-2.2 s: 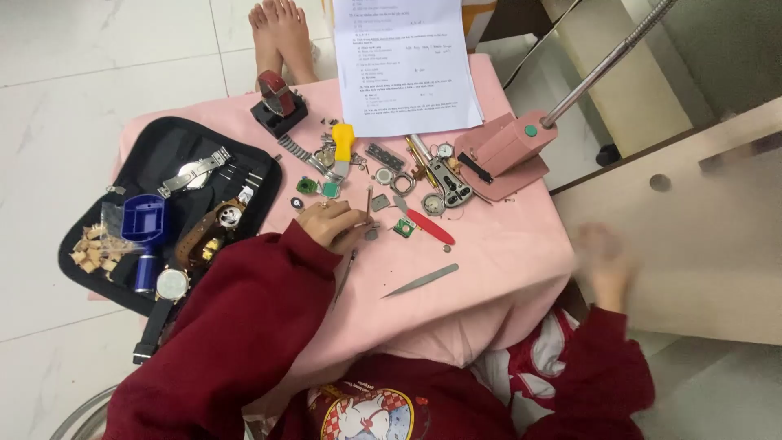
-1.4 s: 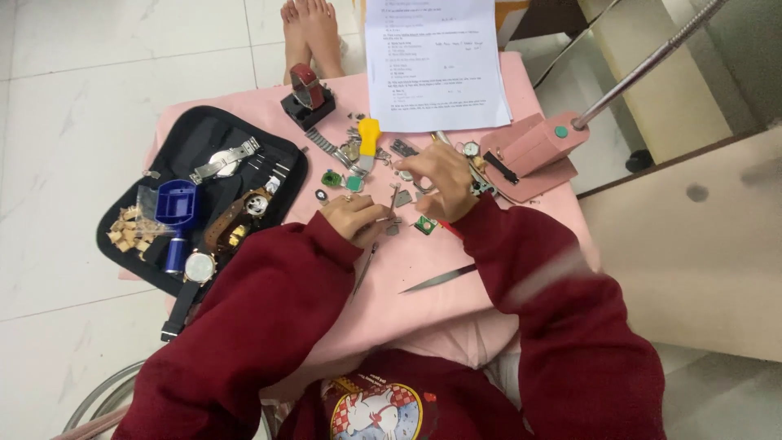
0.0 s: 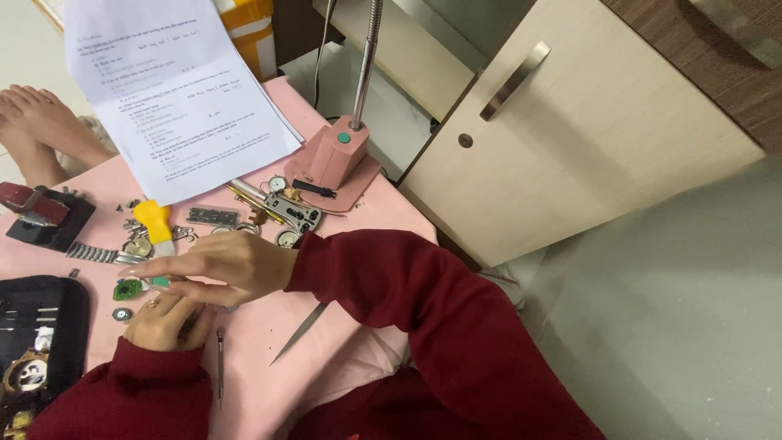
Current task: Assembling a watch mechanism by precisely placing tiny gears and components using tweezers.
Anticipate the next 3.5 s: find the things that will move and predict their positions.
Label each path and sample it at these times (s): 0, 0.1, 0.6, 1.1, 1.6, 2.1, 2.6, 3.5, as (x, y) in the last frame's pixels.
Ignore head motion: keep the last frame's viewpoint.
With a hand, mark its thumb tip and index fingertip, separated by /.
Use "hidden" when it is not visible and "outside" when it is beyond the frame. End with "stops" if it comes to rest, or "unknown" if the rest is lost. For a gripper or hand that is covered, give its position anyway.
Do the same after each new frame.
left hand: (200, 306)/(198, 301) (201, 305)/(195, 302) (223, 303)/(208, 305) (217, 308)/(206, 300) (224, 309)/(206, 297) (224, 309)/(203, 303) (222, 308)/(201, 306) outside
right hand: (169, 280)/(153, 269) (166, 284)/(146, 272) (159, 298)/(127, 280) (142, 300)/(120, 289) (143, 299)/(126, 290) (146, 303)/(130, 293) (142, 309)/(126, 298) (160, 311)/(147, 299)

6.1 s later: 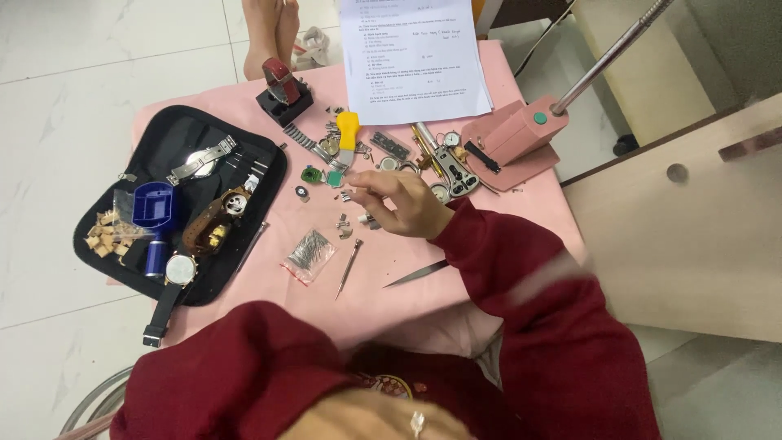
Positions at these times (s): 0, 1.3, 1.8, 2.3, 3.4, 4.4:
small watchmaker's hammer with white tip: (369, 213) (372, 216) (370, 216) (372, 213) (375, 213) (421, 232)
right hand: (351, 193)/(347, 174) (358, 197)/(362, 181) (360, 196)/(362, 180) (358, 190)/(357, 175) (369, 192)/(367, 189) (418, 217)/(423, 205)

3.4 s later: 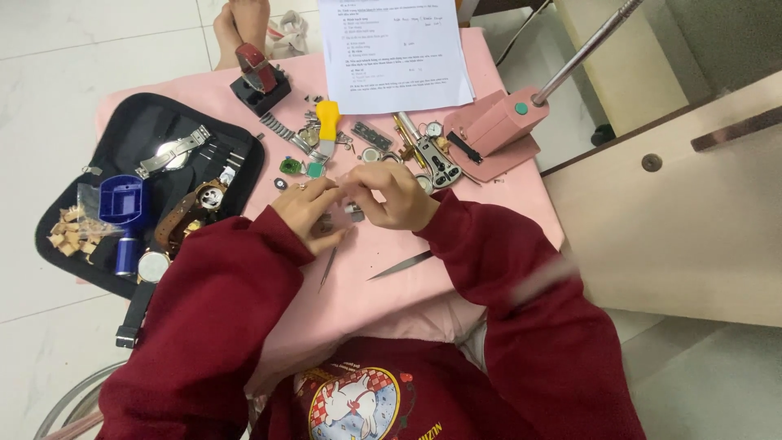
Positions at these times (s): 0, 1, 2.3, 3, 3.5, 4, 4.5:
small watchmaker's hammer with white tip: (353, 204) (401, 223) (491, 237) (490, 237) (490, 238) (438, 205) (358, 185)
left hand: (344, 233)/(346, 196) (355, 228)/(358, 199) (363, 228)/(366, 213) (370, 231)/(378, 196) (361, 212)/(361, 180) (307, 173)/(313, 163) (321, 189)/(322, 177)
right hand: (346, 182)/(344, 179) (397, 207)/(402, 195) (547, 227)/(556, 232) (547, 228)/(557, 231) (546, 227)/(555, 230) (471, 170)/(476, 164) (359, 150)/(350, 164)

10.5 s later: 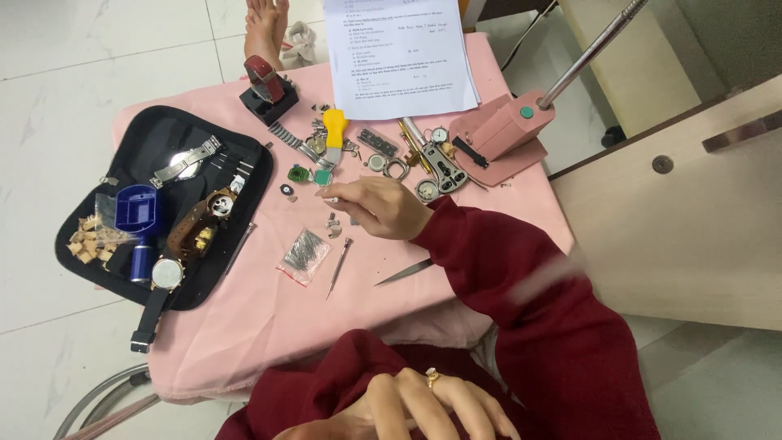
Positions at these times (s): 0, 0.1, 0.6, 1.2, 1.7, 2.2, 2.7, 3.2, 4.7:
small watchmaker's hammer with white tip: (332, 199) (333, 199) (359, 197) (352, 205) (357, 206) (353, 205) (355, 202) stops
left hand: outside (325, 427)/(363, 413) (303, 225)/(314, 235) (338, 206)/(329, 206) stops
right hand: (333, 203)/(321, 193) (333, 204)/(322, 195) (355, 190)/(360, 163) (347, 193)/(340, 168) (360, 194)/(359, 186) (349, 188)/(341, 164) (352, 185)/(347, 160) (351, 187)/(349, 165) (340, 197)/(333, 176)

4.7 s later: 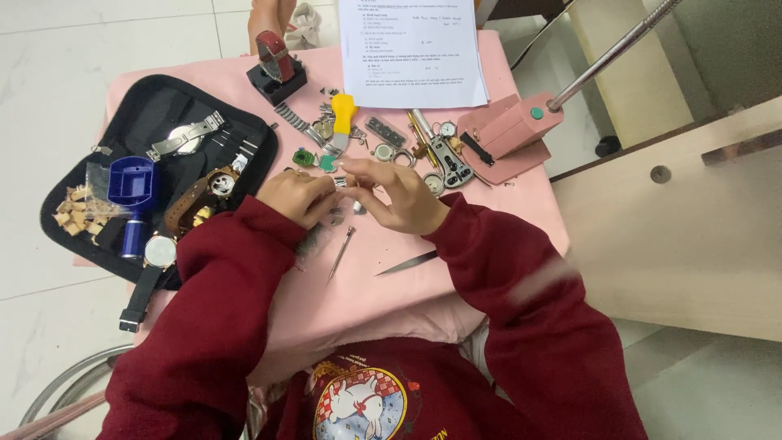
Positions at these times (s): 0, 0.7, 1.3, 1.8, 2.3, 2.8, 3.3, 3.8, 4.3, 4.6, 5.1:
small watchmaker's hammer with white tip: (357, 186) (355, 189) (364, 174) (368, 169) (372, 168) (394, 171) (394, 179) (388, 164) (388, 180) stops
left hand: (335, 197)/(326, 195) (337, 194)/(326, 194) (341, 198)/(342, 180) (356, 214)/(353, 195) (342, 196)/(331, 195) (341, 192)/(328, 203) (346, 190)/(342, 189) (341, 196)/(336, 186) (338, 195)/(329, 192) (337, 197)/(336, 190) (339, 195)/(338, 190)
right hand: (345, 183)/(341, 160) (355, 179)/(348, 171) (365, 164)/(383, 134) (369, 151)/(377, 134) (370, 148)/(373, 128) (397, 149)/(397, 146) (410, 172)/(413, 177) (408, 159)/(409, 160) (402, 173)/(403, 173) (399, 172)/(407, 171) (400, 167)/(408, 168)

